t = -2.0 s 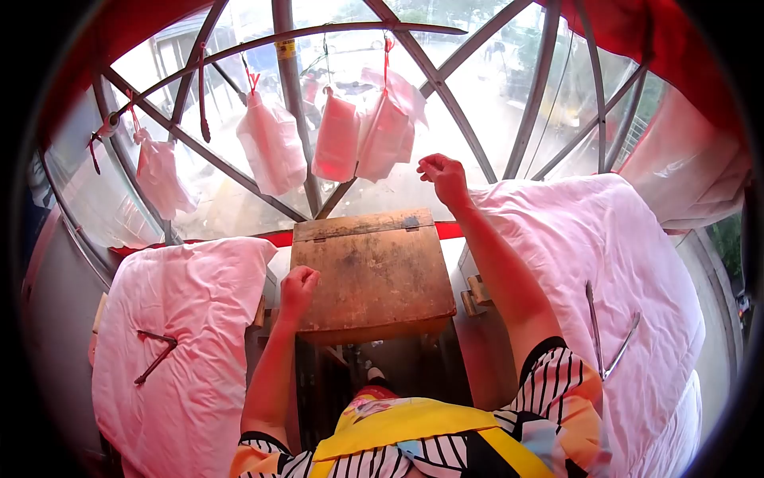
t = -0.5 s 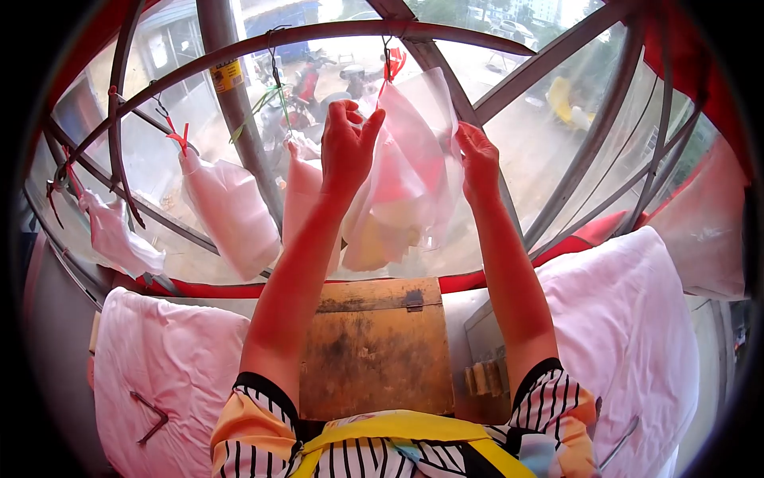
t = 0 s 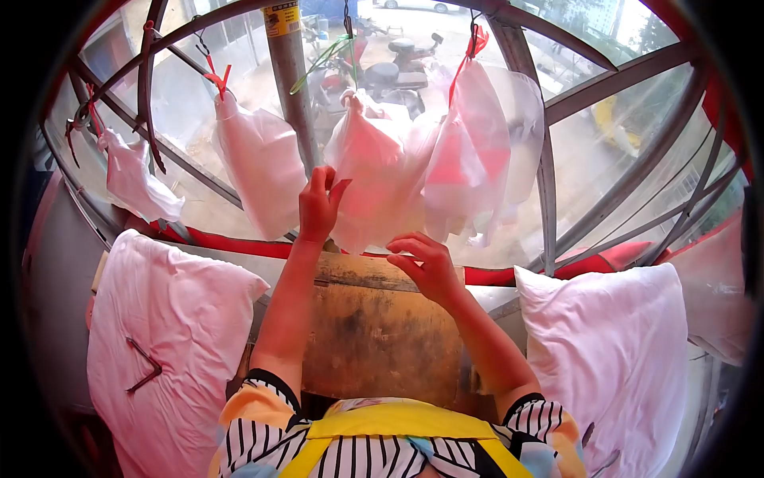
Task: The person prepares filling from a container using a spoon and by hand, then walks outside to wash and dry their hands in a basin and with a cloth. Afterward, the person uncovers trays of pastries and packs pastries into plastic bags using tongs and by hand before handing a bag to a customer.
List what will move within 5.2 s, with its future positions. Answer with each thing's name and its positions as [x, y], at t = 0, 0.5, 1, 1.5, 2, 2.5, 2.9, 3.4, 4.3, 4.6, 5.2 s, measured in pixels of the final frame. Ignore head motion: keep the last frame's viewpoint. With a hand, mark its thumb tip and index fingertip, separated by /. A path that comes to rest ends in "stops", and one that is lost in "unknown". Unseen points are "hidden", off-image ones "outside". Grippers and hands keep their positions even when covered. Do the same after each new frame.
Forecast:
clear plastic bag: [495, 143] [495, 143] [460, 138] [446, 145] [460, 145] [268, 378] outside outside hidden hidden hidden
left hand: [345, 181]/[332, 177] [318, 249]/[312, 249] [460, 88]/[453, 84] [458, 91]/[457, 88] [394, 128]/[382, 124] [229, 350]/[237, 337] outside outside unknown
right hand: [394, 258]/[395, 247] [489, 193]/[515, 165] [471, 113]/[480, 79] [435, 90]/[430, 93] [499, 137]/[510, 118] [293, 333]/[286, 301] [217, 458]/[213, 451] outside unknown

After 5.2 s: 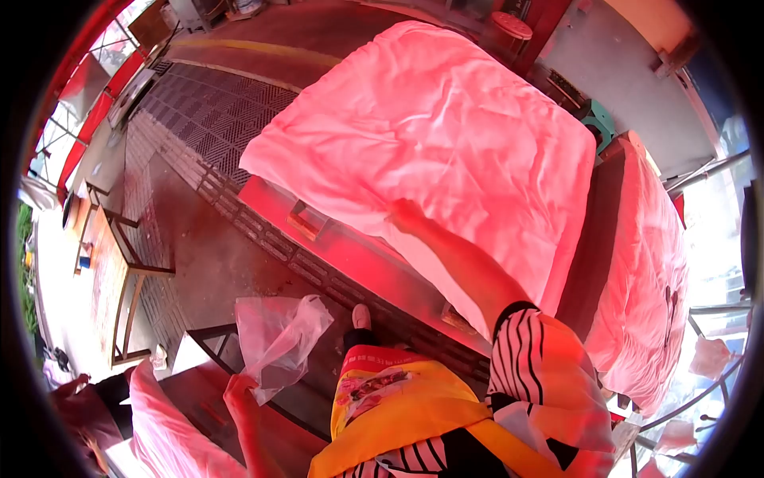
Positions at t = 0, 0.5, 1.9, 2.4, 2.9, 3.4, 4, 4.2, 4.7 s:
clear plastic bag: [281, 338] [262, 271] [484, 346] [516, 397] [532, 339] [555, 317] [484, 240] [421, 180] [371, 112]
metal tongs: [672, 305] hidden [668, 315] [666, 304] [665, 298] [602, 232] [617, 207] [640, 222] [499, 191]
white quilt cover: [436, 155] [566, 156] [597, 220] [597, 220] [599, 209] [586, 187] [560, 182] [558, 168] [520, 111]
left hand: [248, 386]/[253, 385] [259, 297]/[265, 286] [477, 353]/[471, 351] [517, 386]/[507, 389] [563, 313]/[550, 308] [587, 328]/[582, 316] [431, 223]/[444, 195] [385, 167]/[394, 135] [359, 133]/[374, 102]
right hand: [385, 221]/[391, 204] [602, 161]/[610, 158] [669, 338]/[670, 338] [666, 318]/[666, 320] [663, 325]/[669, 321] [604, 249]/[606, 253] [595, 234]/[600, 234] [597, 234]/[603, 239] [491, 212]/[498, 211]

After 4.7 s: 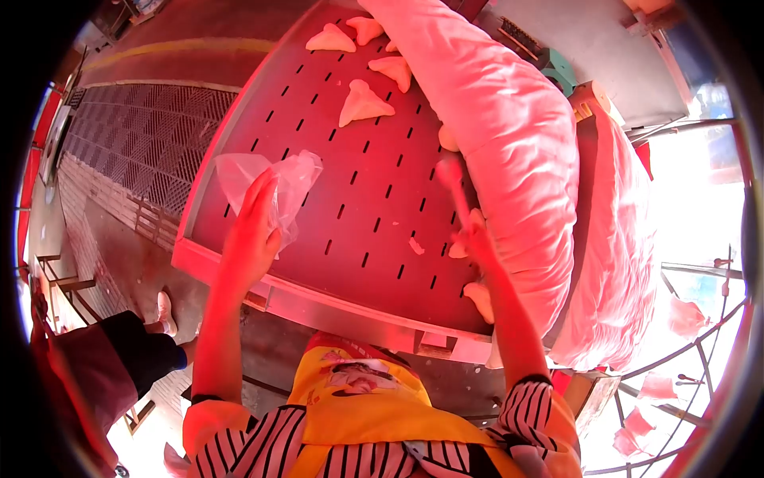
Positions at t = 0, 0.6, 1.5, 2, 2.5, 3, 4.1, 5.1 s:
clear plastic bag: [275, 191] [258, 184] [262, 189] [265, 174] [272, 150] [251, 193] [260, 183] [251, 188]
metal tongs: [458, 197] [450, 190] [438, 185] [387, 227] [324, 193] [316, 184] [391, 126] [383, 199]
small round bun: [449, 137] [449, 137] [419, 147] [367, 186] [286, 160] [259, 197] stops
triangular bun: [363, 104] [363, 104] [363, 104] [363, 104] [363, 104] [363, 104] [363, 104] [333, 162]
left hand: [268, 229]/[274, 177] [239, 222]/[242, 175] [238, 218]/[241, 173] [242, 203]/[248, 146] [247, 248]/[256, 190] [219, 237]/[208, 193] [230, 220]/[224, 171] [224, 218]/[214, 165]
right hand: [453, 238]/[460, 232] [434, 223]/[460, 217] [439, 212]/[459, 199] [396, 261]/[405, 241] [347, 223]/[350, 200] [348, 209]/[355, 190] [419, 150]/[422, 123] [404, 229]/[411, 196]

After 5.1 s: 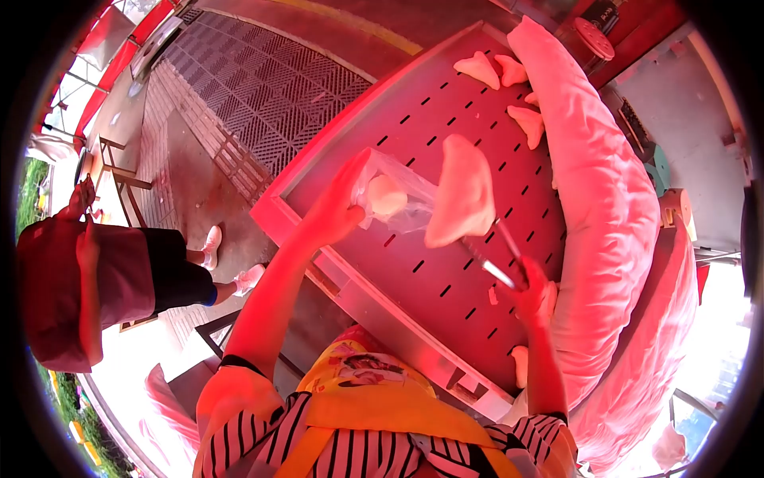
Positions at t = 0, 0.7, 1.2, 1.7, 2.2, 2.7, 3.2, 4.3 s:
clear plastic bag: [396, 194] [381, 188] [360, 187] [320, 182] [276, 207] [264, 209] [277, 211] [367, 193]
metal tongs: [495, 249] [421, 219] [398, 109] [396, 52] [344, 39] [336, 37] [348, 42] [475, 127]
triangular bun: [462, 195] [375, 182] [359, 189] [325, 182] [288, 201] [283, 200] [292, 202] [361, 190]
left hand: [356, 209]/[366, 153] [334, 217]/[325, 167] [321, 218]/[312, 170] [241, 195]/[241, 148] [192, 208]/[187, 164] [186, 212]/[179, 168] [195, 206]/[193, 161] [318, 191]/[326, 182]
right hand: [502, 283]/[520, 256] [450, 249]/[460, 216] [404, 158]/[432, 139] [402, 119]/[416, 106] [358, 116]/[371, 102] [351, 118]/[361, 100] [359, 121]/[371, 104] [432, 165]/[443, 158]

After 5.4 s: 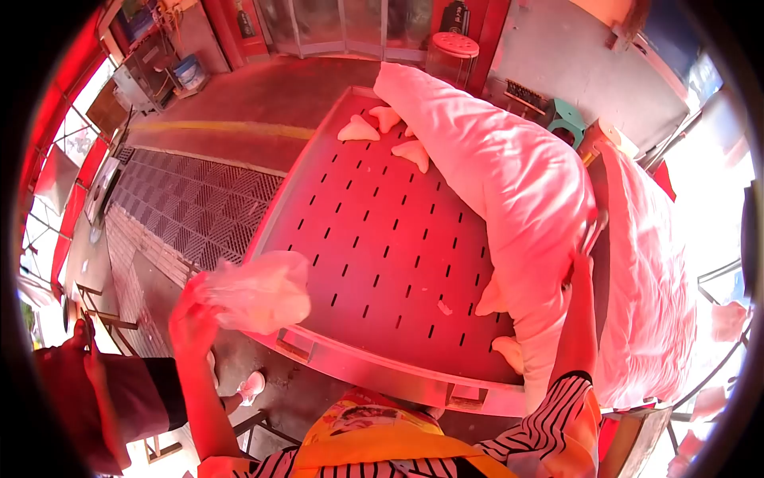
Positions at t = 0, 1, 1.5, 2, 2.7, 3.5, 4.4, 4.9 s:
clear plastic bag: [257, 293] [214, 407] [340, 433] [572, 442] [669, 417] [693, 361] [697, 355] [691, 352]
metal tongs: [590, 237] [466, 338] [588, 388] [643, 388] [711, 333] [689, 350] [704, 353] [682, 350]
white quilt cover: [516, 191] [444, 245] stops
white quilt cover: [645, 281] [645, 281] [645, 281] [644, 308] [649, 305] [689, 324] [703, 332] [703, 332]
triangular bun: [272, 293] [225, 405] [354, 435] [572, 442] [667, 418] [692, 362] [696, 358] hidden
ridged oblong bun: hidden hidden hidden hidden hidden [699, 352] [712, 329] [684, 343]
left hand: [196, 295]/[201, 274] [163, 419]/[157, 400] [249, 457]/[251, 418] [571, 477]/[574, 447] [679, 422]/[681, 411] [703, 350]/[704, 345] [705, 348]/[700, 340] [699, 351]/[689, 342]
right hand: [572, 238]/[574, 236] [488, 370]/[491, 356] [578, 422]/[595, 407] [632, 387]/[635, 381] [701, 341]/[702, 340] [682, 362]/[681, 357] [696, 373]/[695, 368] [680, 361]/[688, 353]

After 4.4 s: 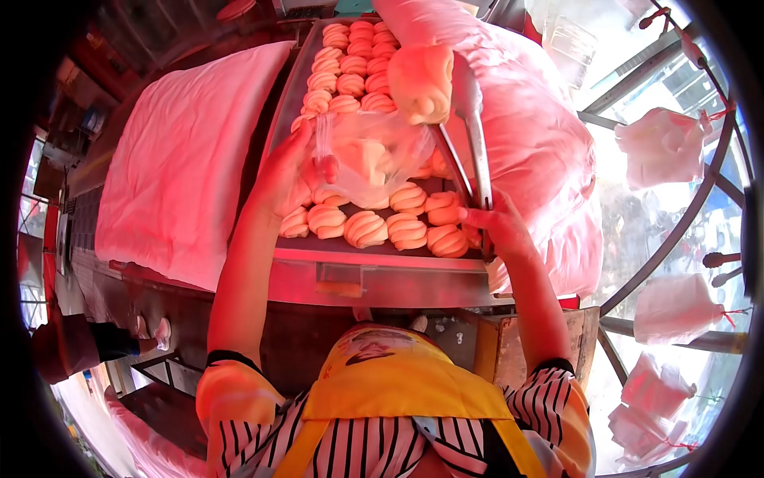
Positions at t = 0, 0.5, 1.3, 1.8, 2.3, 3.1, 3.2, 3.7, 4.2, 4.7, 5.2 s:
clear plastic bag: [364, 155] [342, 154] [335, 162] [325, 161] [332, 149] [315, 166] [311, 165] [310, 167] [297, 168] [309, 162] [310, 167]
metal tongs: [468, 155] [365, 165] [446, 230] [461, 225] [381, 165] [402, 232] [406, 232] [352, 162] [388, 227] [382, 225] [451, 237]
ridged oblong bun: [421, 84] [345, 148] [337, 160] [334, 156] [332, 156] [328, 156] [324, 156] hidden hidden hidden hidden
twisted steamed roll: [406, 231] [406, 231] [406, 231] [425, 196] [328, 143] [309, 188] [306, 186] [317, 196] [308, 191] [309, 183] [311, 189]
twisted steamed roll: [365, 229] [365, 229] [365, 229] [365, 229] [365, 229] [365, 229] [376, 230] [320, 160] [310, 157] [317, 152] [316, 155]
twisted steamed roll: [326, 221] [326, 221] [326, 221] [326, 221] [326, 221] [326, 221] [326, 221] [326, 221] [326, 221] [326, 221] [398, 209]
left hand: [304, 123]/[334, 119] [261, 140]/[302, 138] [271, 156]/[302, 148] [258, 164]/[287, 155] [250, 158]/[289, 135] [244, 165]/[278, 150] [241, 170]/[276, 153] [238, 177]/[272, 153] [225, 169]/[261, 149] [227, 146]/[263, 126] [230, 168]/[267, 146]
right hand: [458, 210]/[461, 200] [406, 192]/[412, 168] [473, 233]/[471, 220] [484, 252]/[496, 232] [420, 191]/[429, 173] [428, 240]/[427, 226] [441, 248]/[443, 232] [404, 175]/[404, 147] [425, 246]/[427, 219] [408, 234]/[409, 222] [476, 256]/[484, 245]

